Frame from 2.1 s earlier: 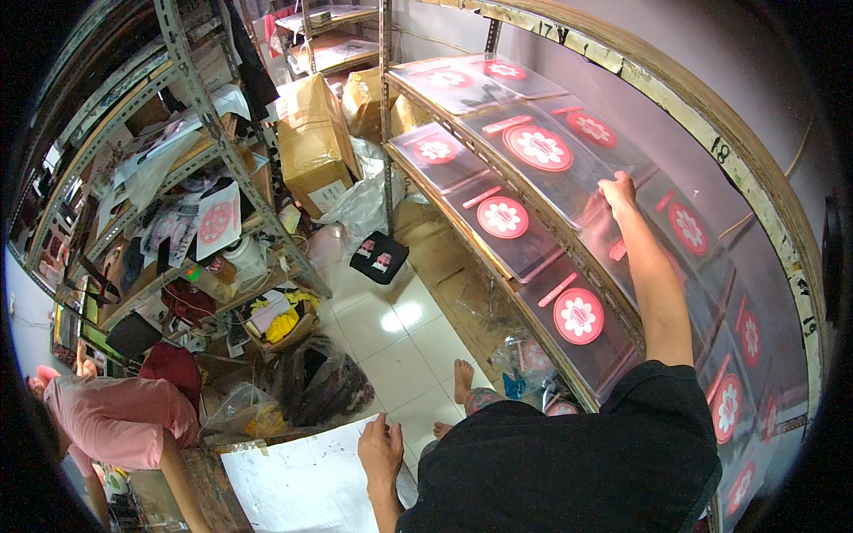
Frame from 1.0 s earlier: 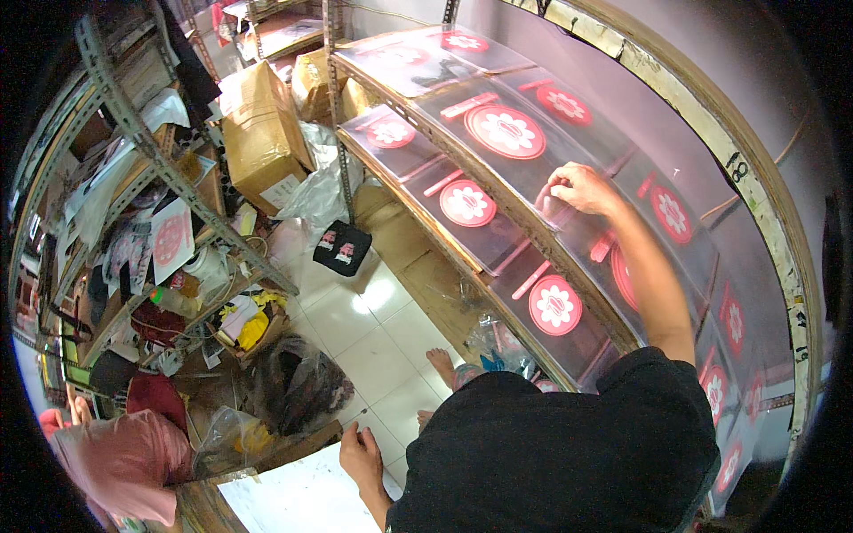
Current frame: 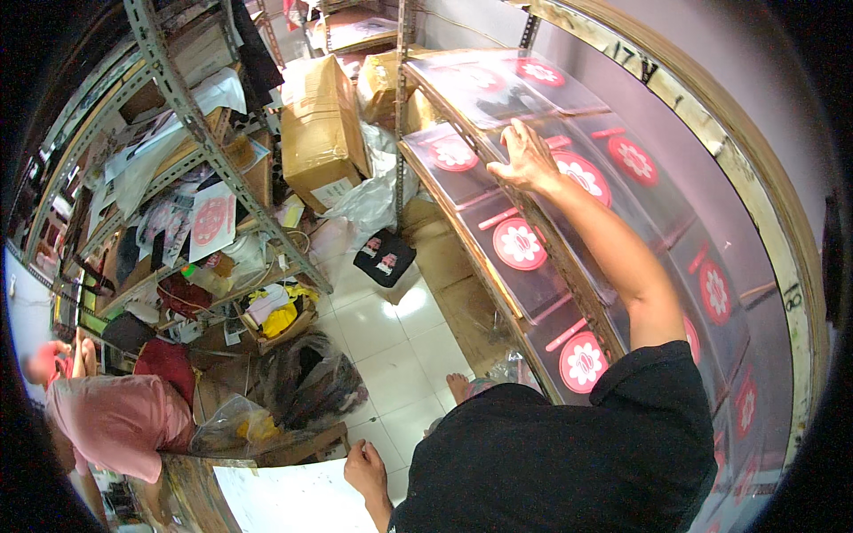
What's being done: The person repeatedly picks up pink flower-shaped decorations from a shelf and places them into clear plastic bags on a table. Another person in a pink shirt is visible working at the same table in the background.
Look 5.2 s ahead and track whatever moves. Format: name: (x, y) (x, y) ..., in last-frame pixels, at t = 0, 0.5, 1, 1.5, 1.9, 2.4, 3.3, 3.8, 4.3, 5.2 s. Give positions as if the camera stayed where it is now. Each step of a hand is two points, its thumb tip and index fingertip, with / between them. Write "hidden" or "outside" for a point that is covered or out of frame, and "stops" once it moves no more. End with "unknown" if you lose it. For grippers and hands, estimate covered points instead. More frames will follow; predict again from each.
left hand: (369, 445)/(363, 442) (364, 445)/(360, 445) (366, 445)/(364, 447) (373, 435)/(368, 436) (357, 459)/(350, 457) (353, 510)/(337, 517) (347, 515)/(336, 521) (355, 513)/(339, 519) (351, 510)/(336, 517) outside
right hand: (496, 166)/(509, 141) (489, 157)/(499, 126) (470, 153)/(475, 117) (359, 278)/(345, 265) (428, 362)/(433, 361) (413, 373)/(413, 367) (429, 392)/(432, 385) (428, 387)/(429, 377) (390, 402)/(385, 399) (398, 401)/(397, 394)

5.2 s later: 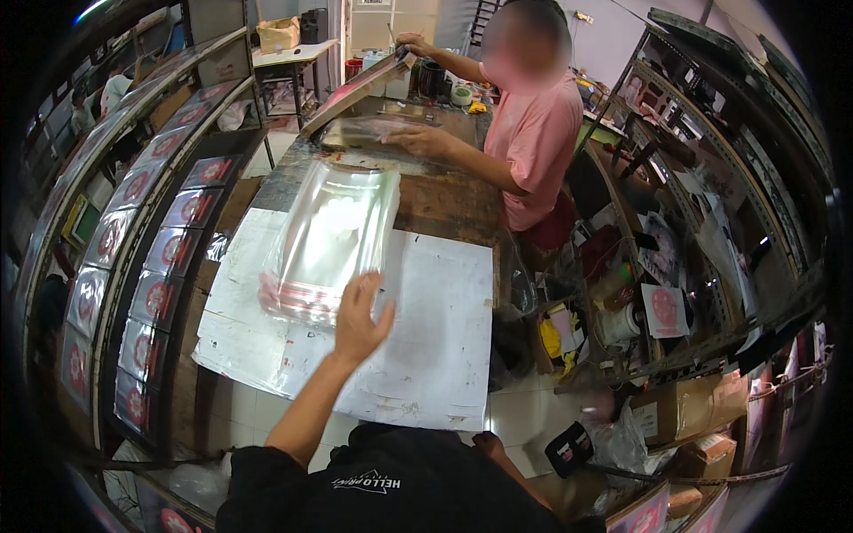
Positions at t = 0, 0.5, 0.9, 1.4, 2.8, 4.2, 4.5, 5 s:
clear plastic bag with pink flower print: (363, 132) (407, 207) (504, 292) (611, 365) hidden hidden hidden hidden
left hand: (387, 306)/(378, 276) (358, 248)/(361, 237) (458, 356)/(459, 344) (527, 430)/(538, 407) (556, 448)/(557, 438) (539, 453)/(539, 444) (538, 454)/(539, 445) (551, 436)/(551, 425)
right hand: (471, 440)/(474, 440) (485, 461)/(487, 459) (499, 442)/(499, 416) (538, 423)/(541, 410) unknown

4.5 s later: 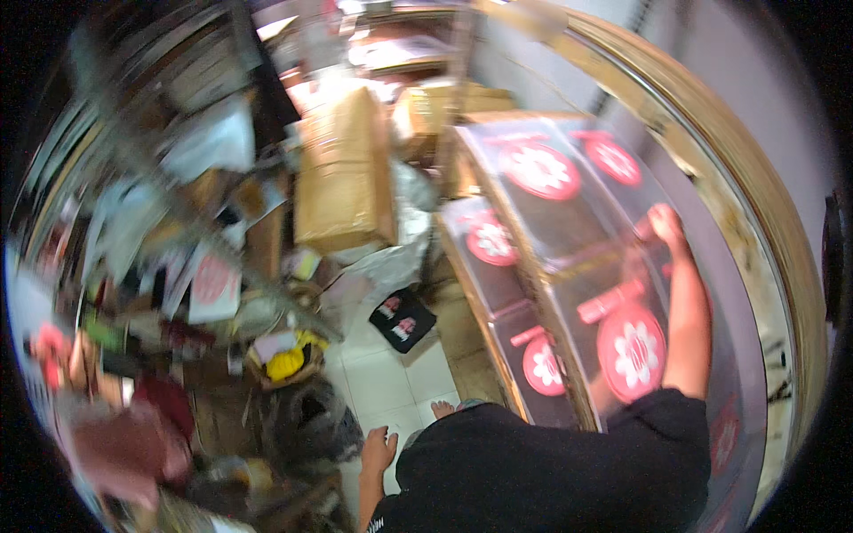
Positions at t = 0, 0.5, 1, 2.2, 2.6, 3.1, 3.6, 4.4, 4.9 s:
clear plastic bag with pink flower print: hidden hidden hidden (268, 525) (289, 451) (388, 208) (545, 159) (542, 168) (544, 169)
left hand: (395, 436)/(386, 429) (361, 478)/(350, 471) outside (323, 523)/(311, 519) (366, 469)/(332, 452) (369, 451)/(351, 442) (378, 439)/(365, 428) (378, 450)/(367, 441) (378, 451)/(368, 442)
right hand: (649, 209)/(651, 210) (485, 146)/(474, 140) (309, 454)/(298, 447) (319, 526)/(298, 510) (335, 432)/(326, 419) (520, 149)/(509, 131) (619, 196)/(624, 181) (600, 204)/(610, 198) (619, 207)/(631, 195)

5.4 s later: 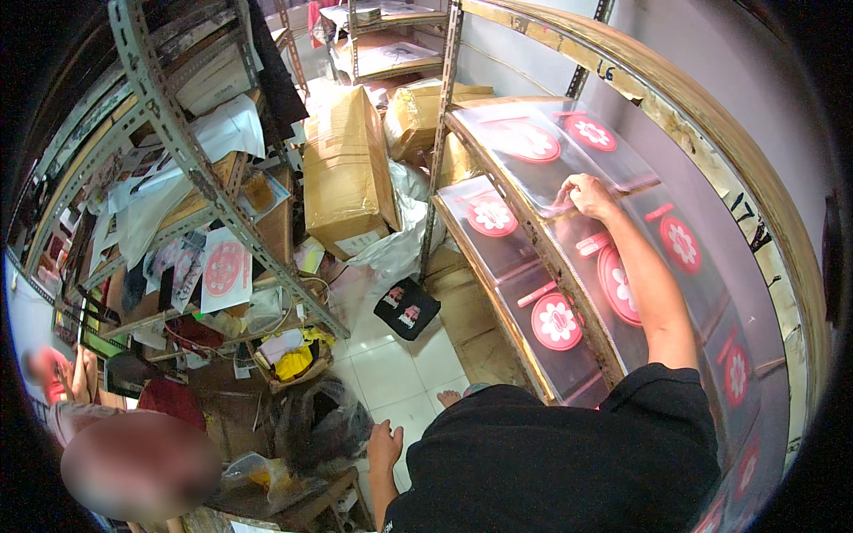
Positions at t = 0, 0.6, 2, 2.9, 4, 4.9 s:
clear plastic bag with pink flower print: hidden hidden outside (348, 449) (565, 198) (568, 197)
left hand: (400, 430)/(388, 422) (397, 463)/(385, 455) outside (372, 511)/(351, 506) outside (351, 510)/(334, 518)
right hand: (574, 192)/(565, 190) (435, 192)/(420, 187) (369, 516)/(355, 516) (391, 390)/(378, 386) (600, 234)/(606, 227) (605, 225)/(615, 217)

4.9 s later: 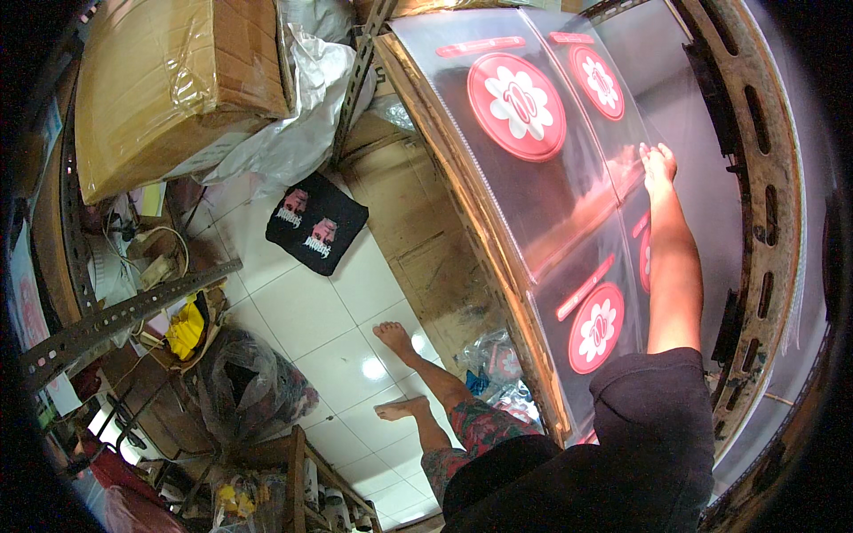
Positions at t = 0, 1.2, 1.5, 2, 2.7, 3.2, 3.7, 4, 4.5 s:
clear plastic bag with pink flower print: hidden hidden hidden hidden outside outside outside (346, 488) (522, 91)
right hand: (648, 152)/(659, 144) (360, 468)/(347, 459) (340, 511)/(328, 507) (347, 517)/(337, 513) outside outside (401, 497)/(387, 488) (483, 322)/(450, 300) (578, 193)/(586, 168)

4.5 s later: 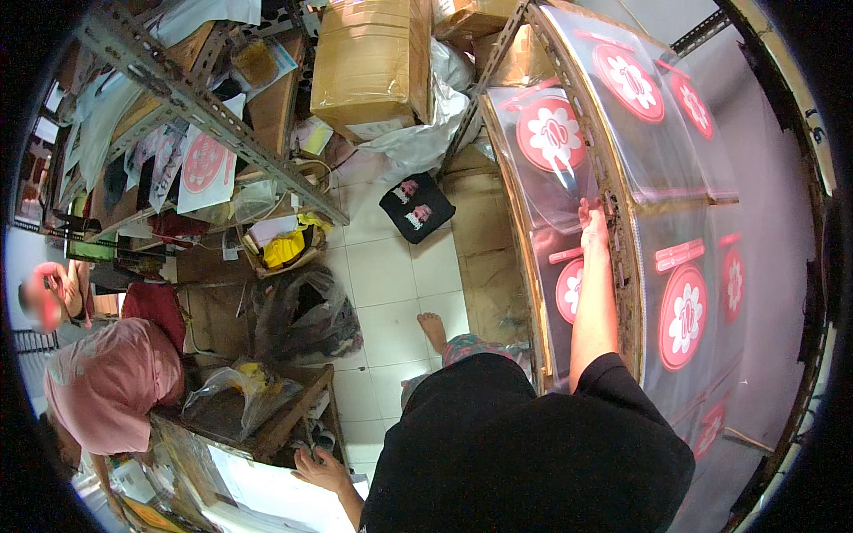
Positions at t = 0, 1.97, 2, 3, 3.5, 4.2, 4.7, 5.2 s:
clear plastic bag with pink flower print: (550, 136) (552, 151) (550, 149) hidden hidden (553, 166) stops
clear plastic bag with pink flower print: hidden hidden hidden hidden outside outside (248, 530) (332, 496)
left hand: (313, 447)/(301, 448) (314, 447)/(307, 448) (315, 447)/(308, 448) (355, 528)/(340, 531) (353, 528)/(340, 529) outside outside (386, 489)/(375, 481)
right hand: (589, 212)/(600, 199) (561, 215)/(565, 206) (557, 216)/(561, 206) (430, 388)/(428, 381) (429, 403)/(426, 397) (453, 409)/(451, 401) (445, 417)/(442, 411) (395, 512)/(378, 485)

